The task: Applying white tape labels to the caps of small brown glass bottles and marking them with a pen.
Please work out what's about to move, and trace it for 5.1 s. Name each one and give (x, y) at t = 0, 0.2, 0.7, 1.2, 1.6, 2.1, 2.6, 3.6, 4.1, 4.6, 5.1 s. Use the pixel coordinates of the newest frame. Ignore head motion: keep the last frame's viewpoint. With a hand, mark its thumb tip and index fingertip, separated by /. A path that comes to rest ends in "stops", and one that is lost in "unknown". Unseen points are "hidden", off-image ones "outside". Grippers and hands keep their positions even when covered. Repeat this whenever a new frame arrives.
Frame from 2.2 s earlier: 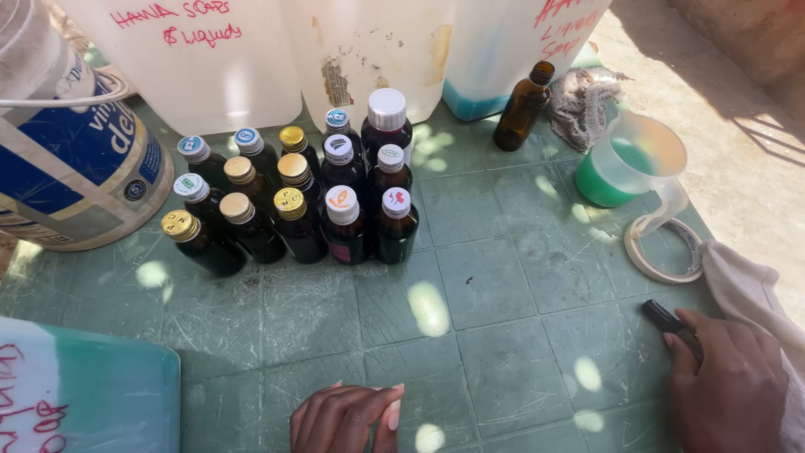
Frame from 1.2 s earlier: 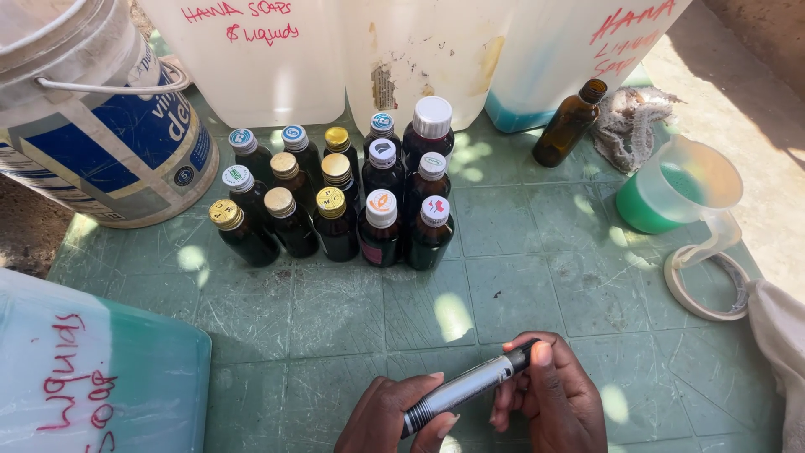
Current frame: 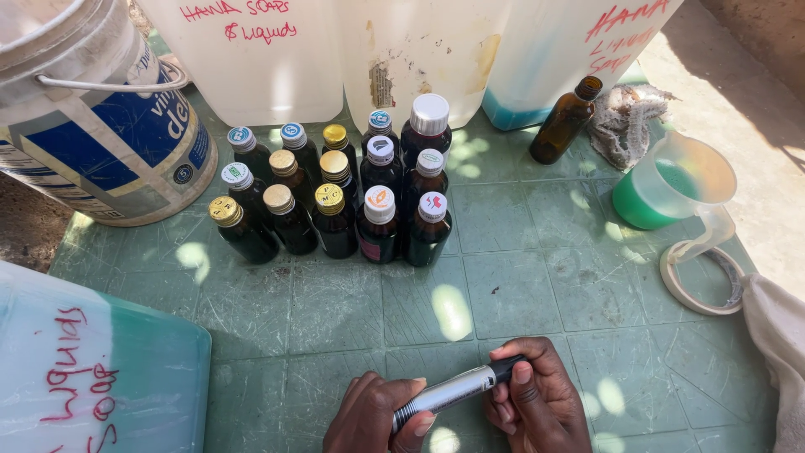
silver and black marker pen: (453, 393) (450, 391) (456, 400) (450, 401) (445, 397) (445, 405) (440, 403) (439, 402) (344, 430) outside (274, 392)
black marker cap: (507, 369) (504, 369) (505, 372) (496, 374) (500, 377) (503, 379) (500, 381) (504, 389) (454, 414) (422, 429) (473, 380)
left hand: (426, 413)/(419, 386) (419, 406)/(414, 383) (429, 434)/(421, 394) (416, 419)/(417, 393) (405, 409)/(412, 390) (402, 418)/(410, 398) (395, 413)/(406, 393) (385, 410)/(404, 389) unknown
right hand: (519, 367)/(495, 358) (517, 367)/(495, 356) (527, 347)/(493, 392) (508, 368)/(480, 373) (507, 379)/(483, 366) (528, 363)/(496, 394) (513, 378)/(488, 375) (512, 394)/(485, 383) unknown

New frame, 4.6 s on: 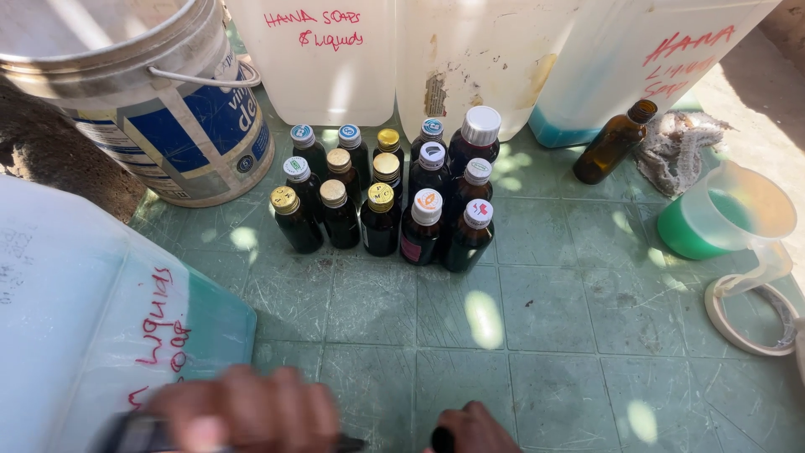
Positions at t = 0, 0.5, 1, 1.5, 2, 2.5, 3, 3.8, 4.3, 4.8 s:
silver and black marker pen: (226, 437) (324, 375) (351, 365) (389, 388) (383, 417) (375, 403) (492, 389) (493, 376) (477, 343) (472, 331)
black marker cap: (443, 439) (503, 395) (504, 410) (469, 427) (458, 442) (502, 420) (543, 399) (540, 378) (518, 328) (516, 317)
roll of white tape: (752, 316) (752, 316) (752, 316) (752, 316) (752, 316) (752, 316) (752, 316) (752, 359) (695, 350) (677, 350)
left hand: (185, 449)/outside (273, 354)/(289, 333) (324, 348)/(323, 326) (370, 367)/(363, 354) (357, 394)/(388, 404) (415, 405)/(420, 408) (470, 401)/(443, 341) (474, 385)/(476, 370) (458, 388)/(458, 345) (450, 367)/(449, 327)
right hand: (406, 451)/outside (483, 403)/(485, 368) (480, 413)/(495, 391) (444, 432)/(451, 394) (456, 432)/(454, 435) (473, 428)/(474, 447) (541, 401)/(529, 391) (738, 383)/(744, 375) (753, 402)/(726, 379) (672, 367)/(669, 370)

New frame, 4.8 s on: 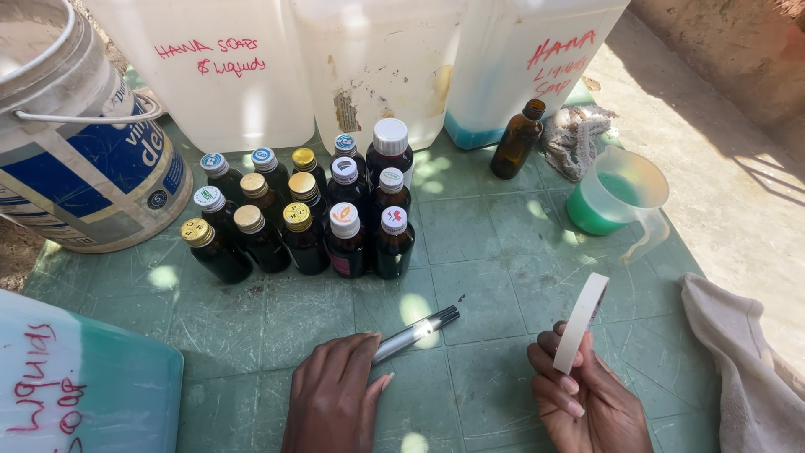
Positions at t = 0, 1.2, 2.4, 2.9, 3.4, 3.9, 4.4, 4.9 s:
roll of white tape: (581, 323) (407, 374) (408, 386) (393, 382) (396, 384) (405, 401) (373, 448) (400, 441)
left hand: (388, 378)/(380, 338) (460, 411)/(439, 417) (457, 413)/(456, 393) (432, 399)/(431, 392) (440, 403)/(438, 391) (446, 417)/(443, 394) (364, 426)/(402, 409) (402, 427)/(422, 434)
right hand: (579, 339)/(576, 343) (500, 389)/(500, 365) (471, 391)/(465, 408) (478, 411)/(468, 375) (455, 390)/(451, 383) (487, 371)/(481, 378) (478, 388)/(458, 355) (478, 433)/(471, 418)

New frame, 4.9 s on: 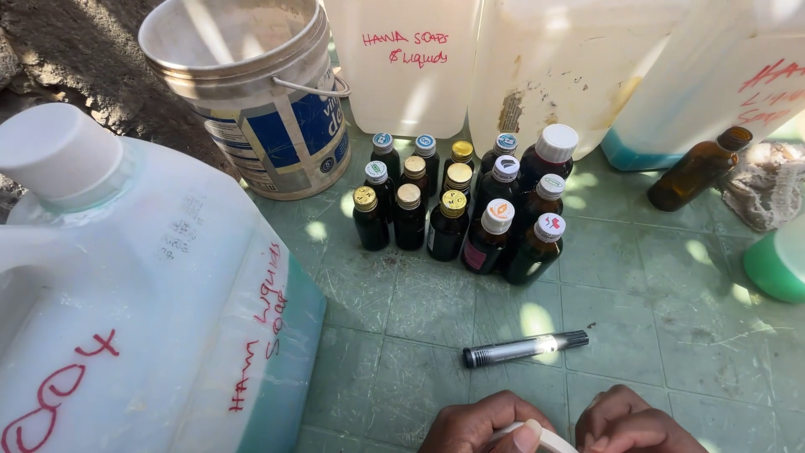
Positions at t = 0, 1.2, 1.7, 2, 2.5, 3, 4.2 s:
roll of white tape: (535, 443) (556, 438) (563, 438) (591, 439) (657, 449) (660, 439) (611, 446)
brown bottle with lettered gold cap: (371, 220) (371, 220) (371, 220) (371, 220) (371, 220) (373, 227) (577, 332)
left hand: (536, 431)/(546, 446) (524, 393)/(546, 416) (547, 404)/(568, 425) (562, 412)/(577, 409) (394, 267)/(339, 230) (390, 239)/(359, 214) (580, 365)/(577, 285)
right hand: outside/(600, 450) outside/(604, 436) outside/(593, 429) outside (718, 436)/(706, 416) (714, 413)/(713, 413) (601, 417)/(587, 399)

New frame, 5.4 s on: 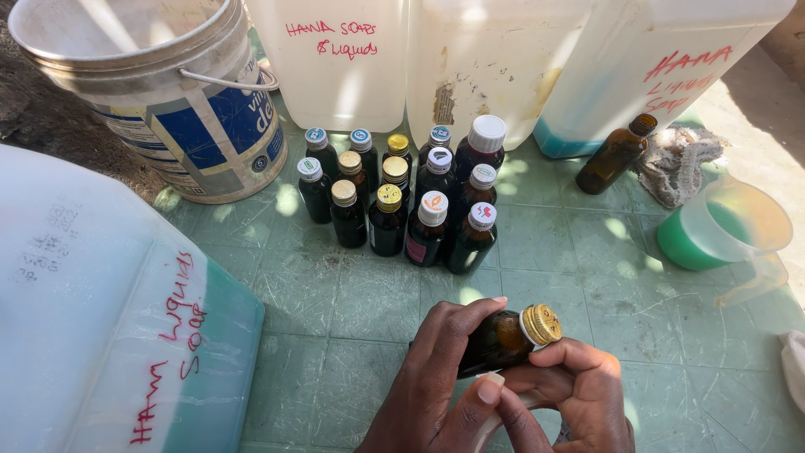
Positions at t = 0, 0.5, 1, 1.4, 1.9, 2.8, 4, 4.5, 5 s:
roll of white tape: (518, 428) (517, 432) (487, 420) (496, 392) (526, 427) outside outside (561, 452) outside
brown bottle with lettered gold cap: (501, 341) (506, 343) (510, 341) (512, 338) (503, 348) (497, 383) (498, 378) (505, 398) (511, 414)
left hand: (488, 376)/(508, 305) (490, 368)/(509, 312) (486, 356)/(509, 312) (480, 354)/(503, 302) (465, 352)/(505, 319) (447, 362)/(507, 343) (522, 444)/(509, 338) (533, 451)/(518, 353) (531, 451)/(507, 385)
right hand: (488, 386)/(540, 359) (489, 382)/(540, 371) (492, 399)/(533, 373) (501, 399)/(508, 390) (541, 404)/(516, 390) (554, 430)/(515, 410) (551, 426)/(517, 407) (554, 425)/(529, 416) (571, 423)/(503, 373)

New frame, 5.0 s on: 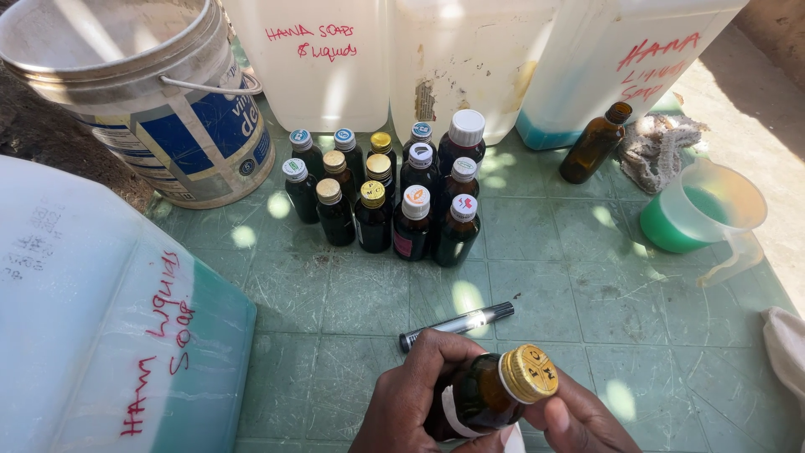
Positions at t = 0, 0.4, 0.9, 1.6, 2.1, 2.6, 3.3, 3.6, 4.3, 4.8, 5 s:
roll of white tape: (513, 442) hidden hidden (553, 419) (633, 403) (632, 396) (632, 397) (632, 395) (630, 398) (625, 400) (623, 400)
brown bottle with lettered gold cap: (485, 394) (486, 384) (477, 377) (448, 381) (426, 357) (401, 329) (341, 306) (333, 303) (335, 301) (321, 296) (307, 289)
left hand: (507, 429)/(485, 368) (505, 405)/(485, 353) (503, 391)/(485, 347) (491, 391)/(468, 347) (468, 369)/(440, 328) (388, 348)/(409, 291) (371, 323)/(349, 291) (357, 323)/(338, 278) (347, 321)/(327, 264) (328, 312)/(314, 266) (315, 306)/(292, 260)
right hand: (547, 401)/(486, 360) (496, 410)/(479, 366) (500, 393)/(490, 404) (574, 383)/(562, 383) (648, 341)/(643, 346) (631, 344)/(624, 335) (623, 349)/(624, 333) (623, 349)/(622, 334) (625, 345)/(621, 332) (612, 348)/(608, 333) (612, 349)/(609, 335)

